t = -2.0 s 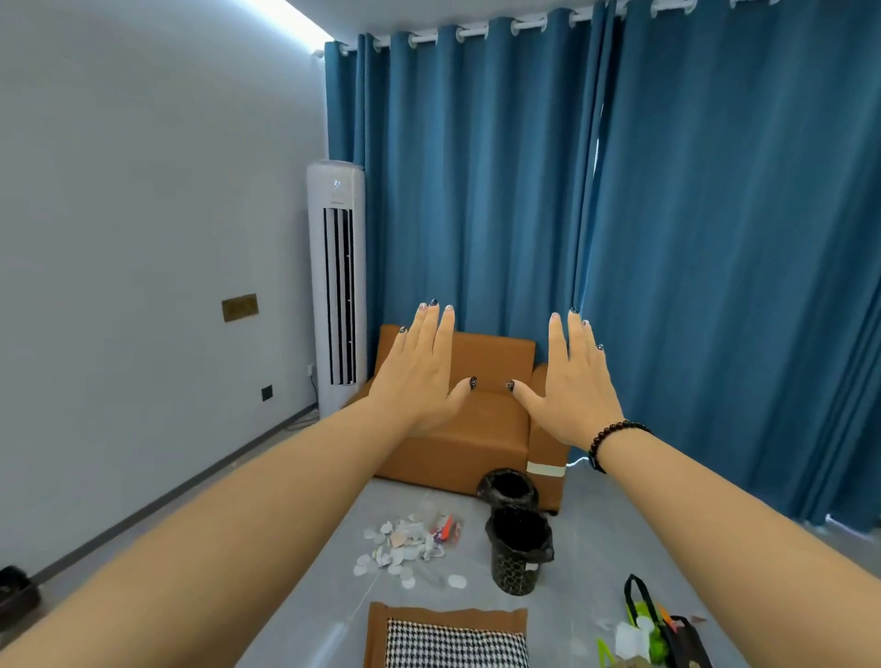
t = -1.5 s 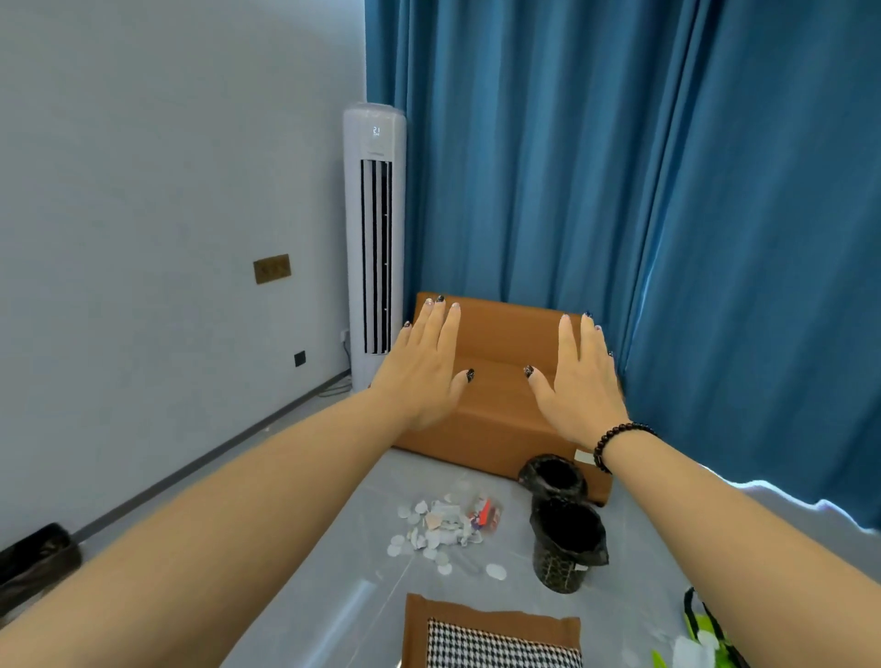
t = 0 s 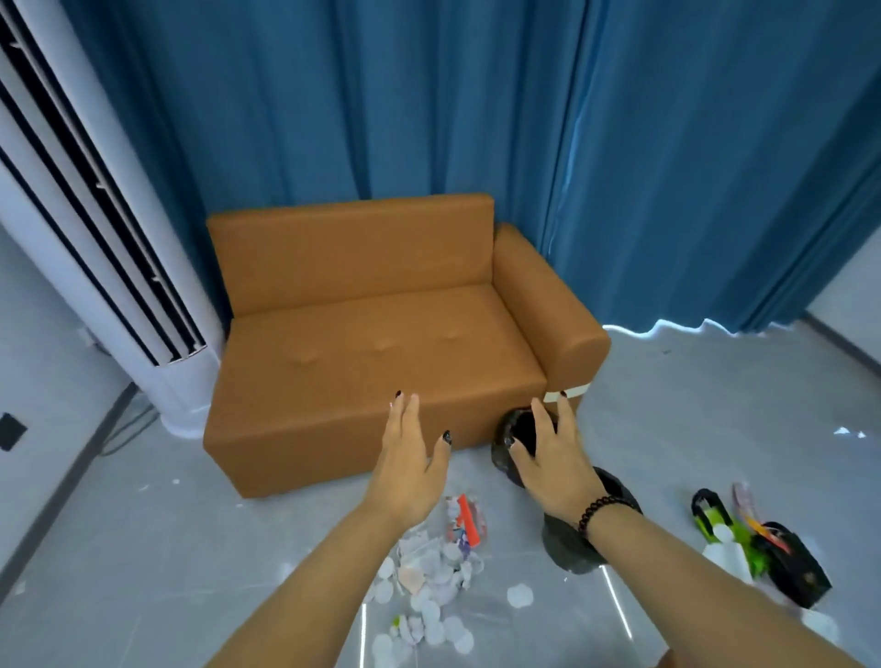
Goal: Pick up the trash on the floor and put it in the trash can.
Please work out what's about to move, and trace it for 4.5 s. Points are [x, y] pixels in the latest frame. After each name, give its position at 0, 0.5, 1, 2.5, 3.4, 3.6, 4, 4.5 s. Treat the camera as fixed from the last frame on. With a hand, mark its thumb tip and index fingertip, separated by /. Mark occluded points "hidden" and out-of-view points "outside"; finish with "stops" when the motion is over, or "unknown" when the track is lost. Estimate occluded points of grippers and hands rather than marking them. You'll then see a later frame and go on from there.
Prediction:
patterned trash can with black liner: [581, 534] [581, 534] [581, 534] [581, 534] [581, 534] [581, 534] [596, 526] [573, 556]
small bunch of round seals, white and printed: hidden hidden hidden [454, 563] [500, 511] [547, 495] [582, 502] [576, 518]
left hand: [444, 432]/[412, 388] [451, 371]/[424, 341] [452, 398]/[425, 383] [439, 560]/[425, 537] [504, 547]/[505, 541] [538, 533]/[531, 524] [584, 529]/[573, 535] [542, 573]/[538, 571]
right hand: [512, 436]/[538, 394] [494, 387]/[507, 358] [484, 398]/[479, 376] [465, 557]/[454, 554] [513, 524]/[511, 522] [557, 500]/[554, 497] [589, 498]/[587, 496] [579, 517]/[580, 512]

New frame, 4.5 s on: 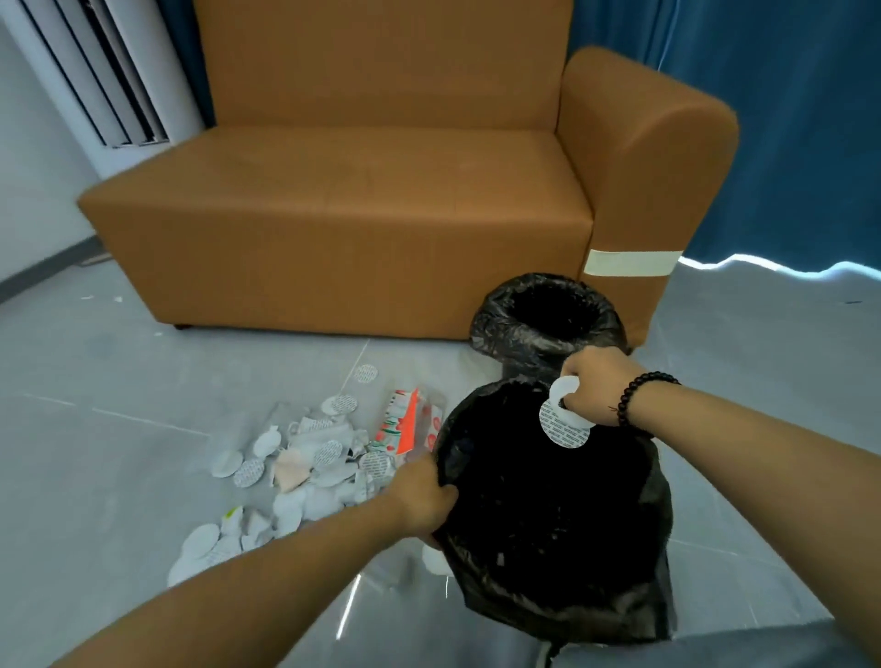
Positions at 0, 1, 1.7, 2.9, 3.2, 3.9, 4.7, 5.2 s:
patterned trash can with black liner: [553, 510] [226, 459] [68, 474] [20, 517] outside [65, 517] [142, 487] [129, 530]
small bunch of round seals, white and printed: [564, 415] [196, 501] stops
stack of round seals, white and printed: hidden hidden [273, 551] [246, 573] [240, 579] [306, 576] [365, 584] [335, 432]
left hand: [448, 488]/[446, 486] [70, 519]/[85, 527] outside outside outside outside [53, 558]/[50, 600] [76, 469]/[38, 512]
right hand: [564, 394]/[574, 394] [355, 425]/[336, 418] [297, 593]/[296, 571] [196, 605]/[179, 560] [250, 629]/[236, 588] [311, 580]/[291, 547] [364, 589]/[362, 573] [312, 444]/[320, 419]

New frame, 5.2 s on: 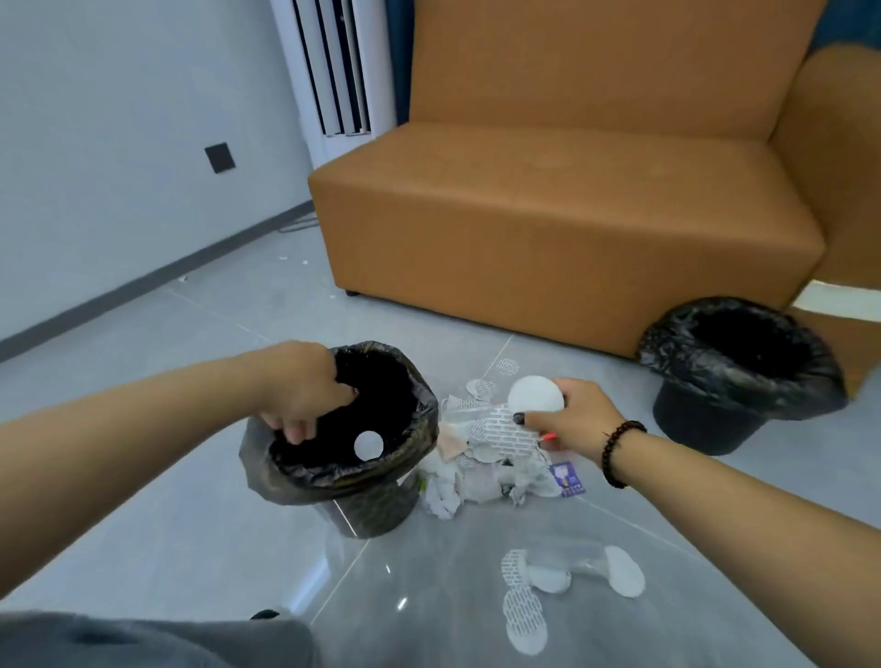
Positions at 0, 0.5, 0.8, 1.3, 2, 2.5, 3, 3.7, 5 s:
clear plastic bag: [567, 561] [567, 561] [567, 561] [564, 548] [512, 456] [503, 445] [480, 413] [489, 471] [516, 455]
stack of round seals, white and printed: [523, 412] [487, 504] [387, 419] [391, 430] hidden hidden hidden hidden hidden
left hand: [350, 388]/[321, 414] [467, 485]/[466, 508] [363, 411]/[360, 408] [335, 416]/[315, 425] [472, 411]/[453, 341] [428, 365]/[416, 372] [421, 346]/[417, 308] [437, 374]/[444, 366] [436, 377]/[451, 340]
right hand: [516, 418]/[521, 396] [503, 495]/[499, 505] [572, 579]/[574, 593] [573, 599]/[571, 554] [539, 417]/[532, 401] [524, 423]/[524, 359] [491, 350]/[490, 310] [538, 390]/[530, 398] [557, 398]/[534, 371]

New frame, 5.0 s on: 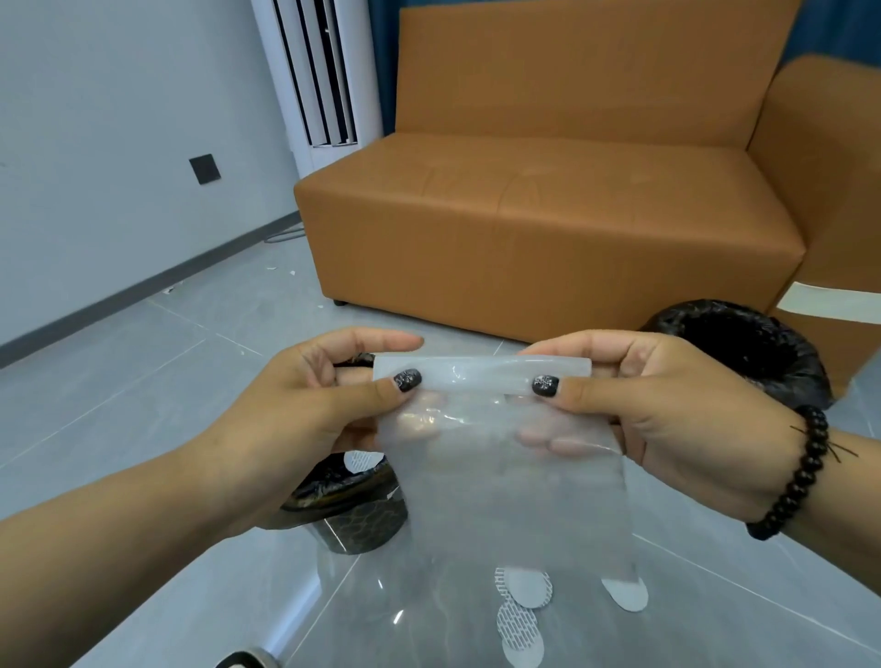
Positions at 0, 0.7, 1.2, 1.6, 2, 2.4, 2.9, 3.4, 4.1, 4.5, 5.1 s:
patterned trash can with black liner: [344, 503] [344, 503] [344, 503] [344, 503] [344, 503] [344, 503] [344, 503] [344, 503] [344, 503] [378, 460] [444, 392]
clear plastic bag: [502, 466] [495, 477] [491, 422] [475, 444] [471, 410] [476, 414] [471, 408] [445, 413] [332, 468] [357, 460] [357, 460]
left hand: [416, 387]/[432, 349] [421, 403]/[433, 387] [433, 396]/[426, 371] [411, 381]/[423, 350] [417, 396]/[430, 369] [417, 388]/[434, 360] [415, 395]/[430, 375] [380, 414]/[392, 405] [315, 464]/[320, 436] [327, 486]/[338, 492] [367, 489]/[379, 478]
right hand: [541, 407]/[517, 379] [534, 401]/[509, 385] [553, 398]/[527, 386] [531, 413]/[518, 393] [540, 404]/[515, 396] [534, 420]/[518, 392] [536, 427]/[518, 393] [535, 470]/[498, 440] [532, 480]/[515, 476] [582, 579]/[576, 575] [526, 576]/[543, 542]

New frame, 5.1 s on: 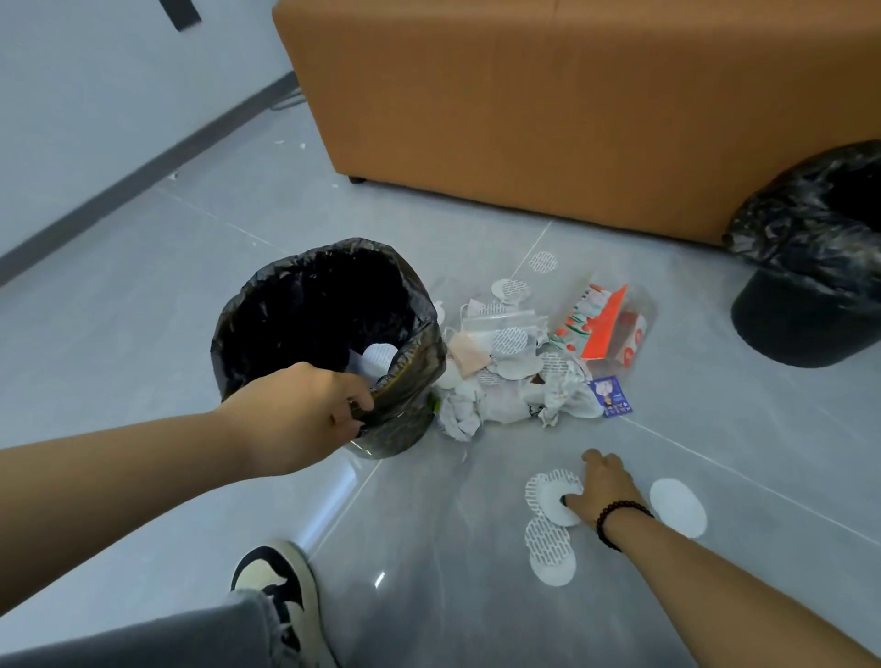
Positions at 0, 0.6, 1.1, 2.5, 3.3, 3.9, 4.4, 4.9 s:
patterned trash can with black liner: [335, 344] [371, 331] [336, 354] [300, 359] [369, 356] [383, 343] [377, 365] [377, 365]
bunch of round seals, white and printed: [559, 499] [553, 499] [516, 436] [385, 353] [414, 366] stops
overlapping printed and plain round seals: [549, 551] [549, 551] [549, 551] [549, 551] [549, 551] [549, 551] [549, 551] [567, 583]
fanned stack of white round seals: hidden hidden [546, 511] [546, 511] [542, 503] [542, 510] [560, 529] [562, 529]
left hand: [360, 417]/[376, 402] [368, 417]/[390, 405] [376, 412]/[401, 404] [302, 402]/[312, 395] [391, 433]/[410, 420] [405, 426]/[413, 416] [473, 522]/[480, 510] [580, 594]/[533, 563]
right hand: [561, 496]/[583, 460] [554, 514]/[556, 486] [510, 421]/[516, 415] [370, 374]/[371, 357] [542, 517]/[549, 484] [542, 515]/[552, 479] [581, 517]/[575, 494] [569, 537]/[563, 496]

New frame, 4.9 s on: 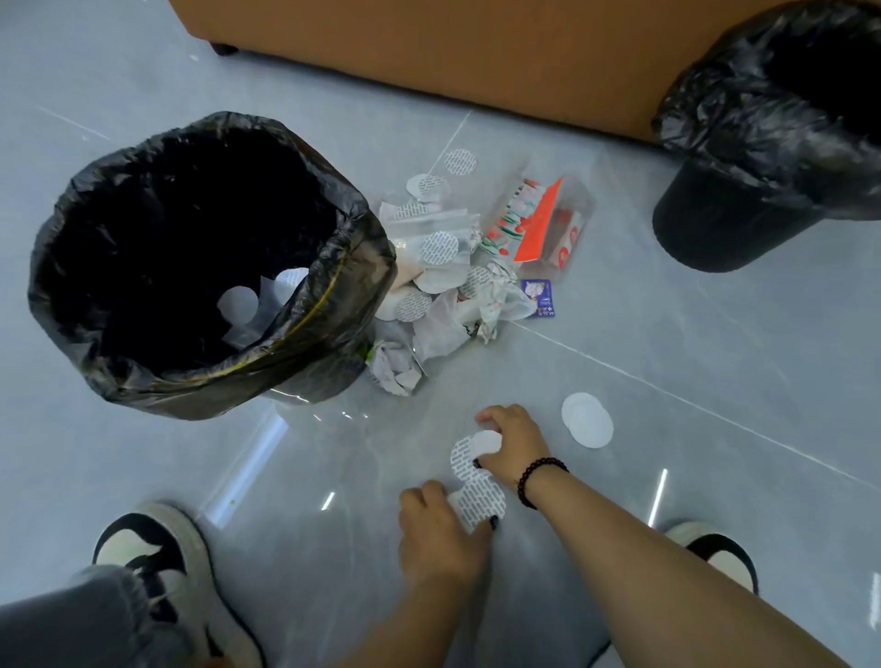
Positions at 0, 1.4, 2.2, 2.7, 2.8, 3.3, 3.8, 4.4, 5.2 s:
overlapping printed and plain round seals: [478, 505] [469, 441] [158, 247] [136, 366] hidden hidden hidden hidden hidden
fanned stack of white round seals: [475, 453] [552, 434] [445, 368] hidden hidden hidden [429, 289] [391, 322] [382, 366]
pair of plain white round seals: [586, 420] [571, 424] [482, 355] hidden hidden hidden [487, 305] [450, 339] [404, 375]
single round seal with printed text: [467, 460] [539, 439] [430, 372] [363, 433] [295, 394] [304, 255] [229, 211] [197, 336] [197, 336]
left hand: [490, 515]/[445, 490] [467, 439]/[471, 432] [180, 251]/[188, 280] [107, 204]/[114, 241] [108, 208]/[188, 259] unknown
right hand: [481, 460]/[477, 420] [552, 442]/[579, 421] [467, 359]/[447, 351] [448, 449]/[452, 339] unknown

